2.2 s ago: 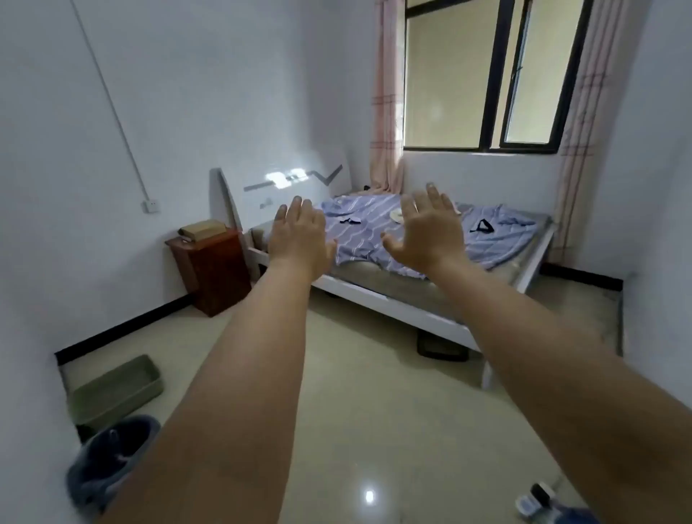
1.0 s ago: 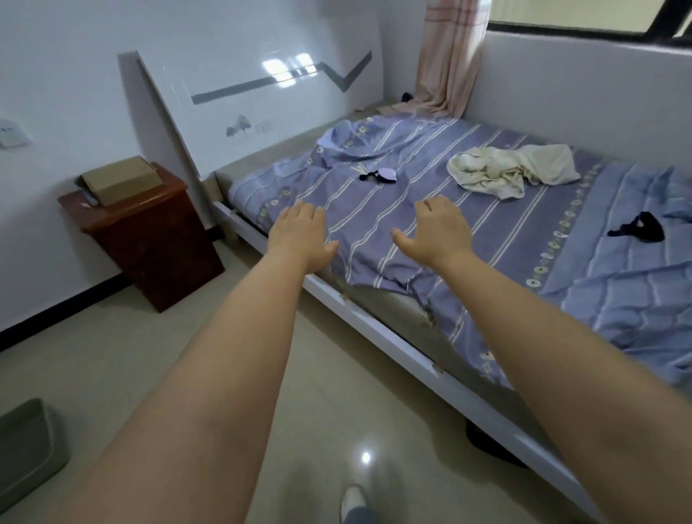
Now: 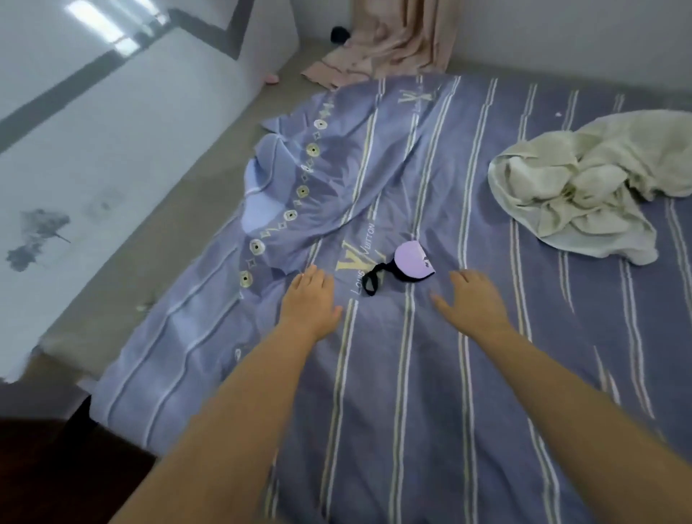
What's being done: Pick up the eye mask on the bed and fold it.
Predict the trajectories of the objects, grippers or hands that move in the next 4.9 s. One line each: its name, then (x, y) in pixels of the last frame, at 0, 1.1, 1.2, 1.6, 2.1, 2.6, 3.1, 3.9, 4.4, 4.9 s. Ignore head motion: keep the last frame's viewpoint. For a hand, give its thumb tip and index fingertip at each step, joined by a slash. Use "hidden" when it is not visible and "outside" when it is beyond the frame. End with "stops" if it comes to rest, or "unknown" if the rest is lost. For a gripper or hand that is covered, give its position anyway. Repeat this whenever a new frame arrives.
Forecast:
purple eye mask with bunny print: (411, 263) (395, 341) (404, 370) (404, 394) (400, 392) (393, 388) (387, 392) (375, 385) (378, 392) (428, 383)
left hand: (340, 302)/(328, 270) (372, 341)/(367, 303) (380, 364)/(378, 326) (371, 394)/(379, 376) (358, 370)/(360, 375) (359, 366)/(361, 370) (365, 382)/(371, 362) (317, 383)/(318, 375) (358, 393)/(360, 378) (356, 372)/(359, 373)
right hand: (436, 295)/(455, 284) (424, 363)/(419, 355) (431, 394)/(435, 381) (436, 406)/(438, 403) (458, 415)/(449, 401) (431, 401)/(428, 405) (374, 431)/(379, 407) (386, 414)/(387, 397) (385, 405)/(393, 394) (436, 395)/(445, 389)

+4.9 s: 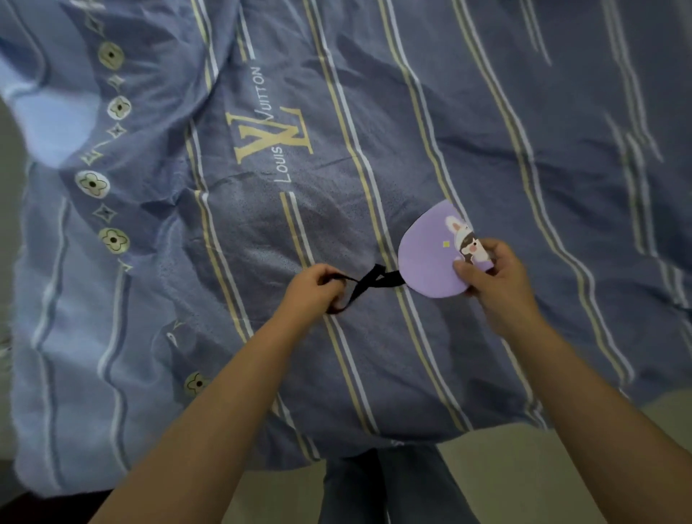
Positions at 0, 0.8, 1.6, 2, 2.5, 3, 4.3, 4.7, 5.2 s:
purple eye mask with bunny print: (438, 251) (425, 305) (406, 307) (396, 321) (392, 311) (400, 300) (391, 297) (399, 309) (407, 315)
left hand: (340, 283)/(346, 284) (371, 254)/(377, 261) (380, 285)/(374, 275) (377, 292)/(385, 284) (367, 275)/(370, 286) (372, 272)/(378, 277) (355, 273)/(373, 280) (362, 270)/(363, 260) (379, 285)/(384, 277)
right hand: (453, 259)/(466, 247) (429, 288)/(420, 281) (404, 275)/(390, 262) (424, 264)/(411, 264) (417, 277)/(404, 265) (457, 267)/(448, 251) (420, 277)/(405, 252) (406, 292)/(417, 288) (431, 301)/(407, 281)

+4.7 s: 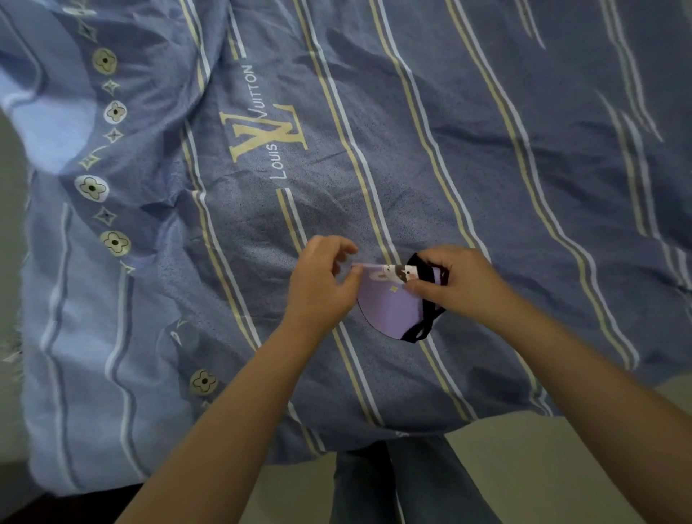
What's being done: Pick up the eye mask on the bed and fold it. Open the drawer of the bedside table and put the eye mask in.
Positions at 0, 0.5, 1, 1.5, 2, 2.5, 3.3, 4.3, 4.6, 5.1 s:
purple eye mask with bunny print: (397, 299) (405, 306) (419, 310) (429, 259) (404, 272) (367, 294) (306, 307) outside outside outside
left hand: (358, 262)/(359, 251) (376, 276)/(381, 268) (416, 286)/(416, 296) (365, 270)/(373, 281) (366, 282)/(377, 255) (347, 291)/(347, 286) (294, 305)/(299, 319) outside outside outside
right hand: (403, 282)/(414, 278) (429, 290)/(403, 270) (437, 295)/(436, 293) (457, 266)/(468, 267) (423, 285)/(429, 287) (387, 305)/(394, 313) (352, 293)/(354, 302) outside outside outside

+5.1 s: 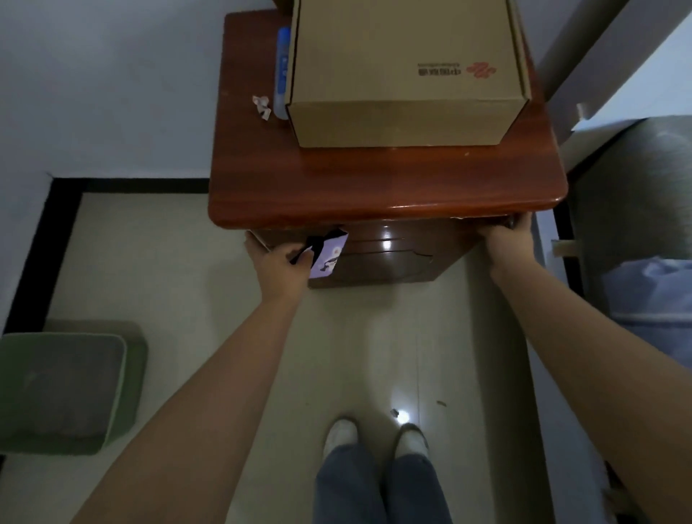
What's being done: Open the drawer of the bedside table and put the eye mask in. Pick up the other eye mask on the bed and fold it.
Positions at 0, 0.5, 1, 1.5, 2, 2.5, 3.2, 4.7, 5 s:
purple eye mask with bunny print: (325, 254) (323, 260) (323, 337) (367, 349) (376, 261) (292, 262) (303, 309) hidden hidden
red-brown wooden drawer: (384, 231) (391, 231) (390, 295) (387, 300) (387, 300) (387, 300) (387, 300) hidden hidden
left hand: (304, 251)/(306, 248) (301, 249)/(301, 246) (305, 324)/(303, 322) (336, 325)/(343, 321) (319, 294)/(313, 286) (257, 317)/(259, 301) (556, 342)/(562, 266) unknown
right hand: (481, 232)/(515, 195) (486, 241)/(515, 207) (484, 303)/(494, 285) (441, 309)/(435, 313) (395, 264)/(391, 255) (326, 238)/(319, 230) (653, 376)/outside unknown

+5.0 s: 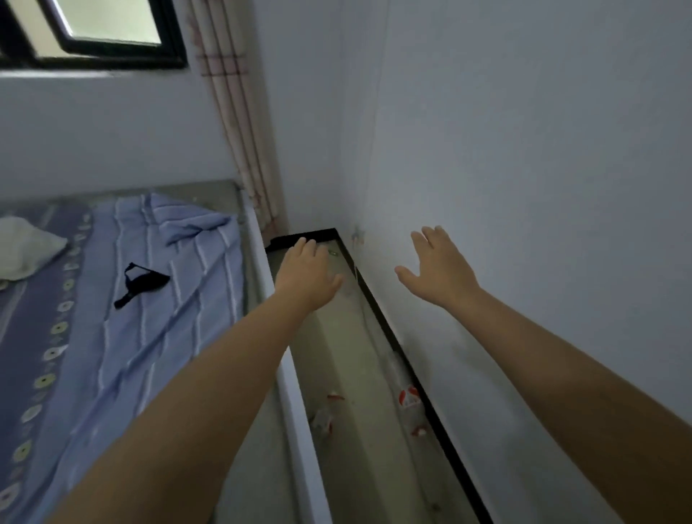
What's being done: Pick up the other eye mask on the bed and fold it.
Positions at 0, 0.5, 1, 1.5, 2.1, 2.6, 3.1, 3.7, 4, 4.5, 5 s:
pink eye mask with black strap: (145, 282) (145, 282) (145, 282) (142, 283) (149, 270) (159, 275) (149, 273) (155, 279) (143, 264) (55, 123) (29, 62)
left hand: (340, 274)/(320, 243) (199, 256)/(167, 252) (122, 246)/(91, 255) (160, 285)/(143, 299) (165, 288)/(151, 291) (156, 291)/(150, 291) (155, 282)/(158, 282) (153, 281)/(152, 282) (138, 270)/(136, 265) (37, 137)/(31, 122) outside
right hand: (397, 267)/(415, 229) (247, 227)/(245, 206) (160, 226)/(154, 225) (143, 274)/(133, 276) (160, 261)/(155, 258) (171, 261)/(166, 264) (133, 264)/(142, 265) (128, 272)/(132, 264) (134, 251)/(114, 249) (34, 99)/(32, 92) outside/(2, 31)

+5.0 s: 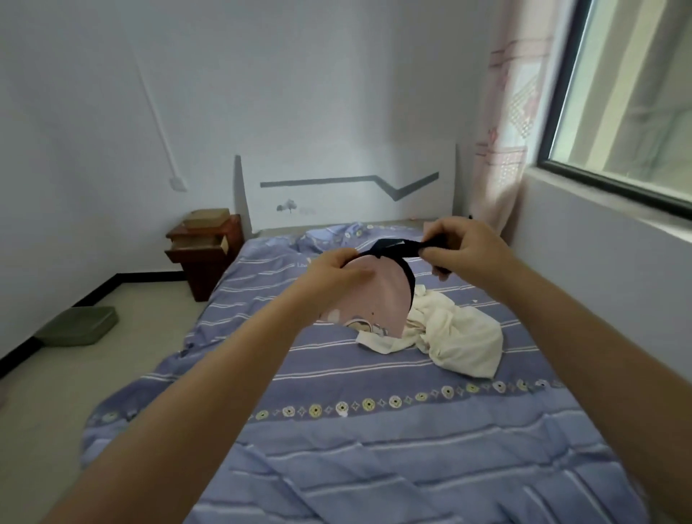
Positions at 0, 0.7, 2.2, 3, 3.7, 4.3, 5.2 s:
pink eye mask with black strap: (373, 294) (376, 303) (427, 327) (430, 328) (431, 336) (401, 272) (355, 279)
left hand: (370, 265)/(380, 263) (373, 281)/(383, 281) (414, 306)/(420, 308) (424, 296)/(435, 286) (419, 296)/(419, 296) (369, 273)/(383, 268) (324, 281)/(332, 282)
right hand: (421, 252)/(417, 252) (448, 261)/(468, 284) (435, 308)/(430, 295) (464, 318)/(458, 310) (437, 302)/(428, 285) (498, 267)/(493, 263) (460, 349)/(451, 348)

